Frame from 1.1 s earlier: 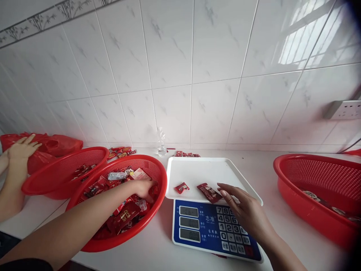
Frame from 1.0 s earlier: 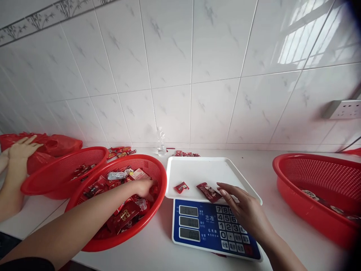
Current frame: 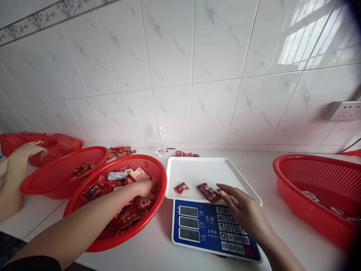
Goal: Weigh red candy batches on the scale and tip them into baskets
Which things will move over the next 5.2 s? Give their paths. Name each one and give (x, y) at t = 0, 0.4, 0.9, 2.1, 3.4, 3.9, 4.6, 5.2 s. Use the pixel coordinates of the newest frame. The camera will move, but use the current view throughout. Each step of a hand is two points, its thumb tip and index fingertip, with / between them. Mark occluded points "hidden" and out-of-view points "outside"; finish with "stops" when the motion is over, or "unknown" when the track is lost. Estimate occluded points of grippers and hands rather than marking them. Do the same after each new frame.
red and gold candy: hidden hidden (153, 160) (200, 174) hidden hidden hidden hidden
red packet with cream panel: (140, 175) (140, 175) (140, 175) (142, 176) (201, 172) (196, 172) (196, 172) (204, 169)
red snack packet: hidden hidden hidden hidden hidden hidden (163, 154) (177, 164)
left hand: (153, 200)/(156, 195) (152, 194)/(154, 193) (157, 162)/(155, 160) (144, 172)/(142, 169) (200, 170)/(195, 161) unknown
right hand: (221, 191)/(216, 187) (213, 203)/(207, 193) (212, 201)/(207, 191) (214, 197)/(209, 189) (214, 198)/(210, 193) (234, 190)/(259, 171) (226, 194)/(220, 182) (223, 191)/(218, 182)

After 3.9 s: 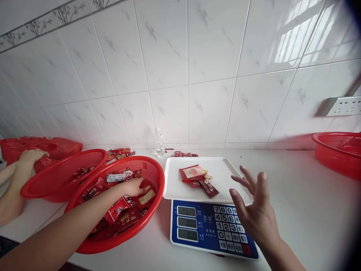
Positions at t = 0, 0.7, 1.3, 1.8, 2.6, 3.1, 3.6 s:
red packet with cream panel: (192, 172) (192, 172) (201, 168) (202, 168) (205, 167) stops
red snack packet: hidden (160, 155) (174, 164) (183, 166) (199, 170) (195, 173) (188, 170)
right hand: (229, 189)/(252, 169) (222, 193)/(216, 182) (220, 191)/(215, 182) (213, 196)/(210, 191) (216, 193)/(212, 185) stops

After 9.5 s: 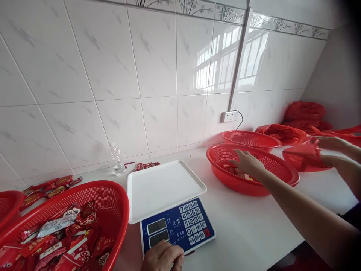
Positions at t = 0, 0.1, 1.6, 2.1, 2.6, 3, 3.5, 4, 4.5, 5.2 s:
right hand: (227, 158)/(231, 152) (218, 161)/(220, 154) (178, 199)/(176, 195) stops

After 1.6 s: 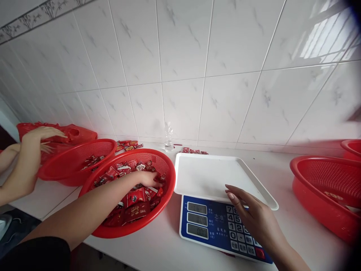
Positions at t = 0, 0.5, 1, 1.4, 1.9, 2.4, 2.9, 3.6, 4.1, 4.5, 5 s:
red candy packet: hidden hidden hidden hidden hidden hidden hidden (150, 178) (178, 160) (198, 174) hidden
left hand: (159, 187)/(159, 179) (161, 173)/(164, 171) (165, 190)/(165, 186) (163, 160)/(161, 162) (187, 142)/(188, 147) (156, 187)/(154, 179) (155, 193)/(151, 188) (149, 187)/(147, 184) (193, 157)/(185, 155) (209, 171)/(200, 168) (220, 164)/(212, 165)

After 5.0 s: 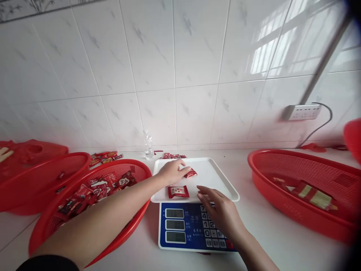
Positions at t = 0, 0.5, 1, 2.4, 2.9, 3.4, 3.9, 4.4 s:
red packet with round logo: hidden hidden (180, 176) (179, 181) (186, 181) (170, 171) stops
left hand: (189, 167)/(184, 169) (195, 178)/(191, 166) (185, 175)/(179, 163) (186, 189)/(188, 172) (192, 197)/(188, 174) (149, 183)/(150, 177) (133, 194)/(133, 187) (138, 190)/(138, 189)
right hand: (199, 193)/(194, 188) (197, 193)/(194, 186) (194, 196)/(192, 185) (205, 195)/(201, 183) (196, 195)/(194, 183) (197, 196)/(194, 185) stops

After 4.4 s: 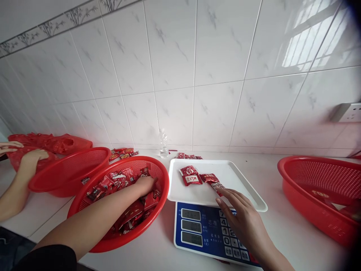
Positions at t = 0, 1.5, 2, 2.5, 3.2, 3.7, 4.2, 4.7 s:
small orange-red candy: hidden hidden hidden hidden hidden (195, 185) (192, 183) (152, 171)
left hand: (155, 186)/(155, 185) (149, 173)/(150, 169) (134, 191)/(138, 185) unknown

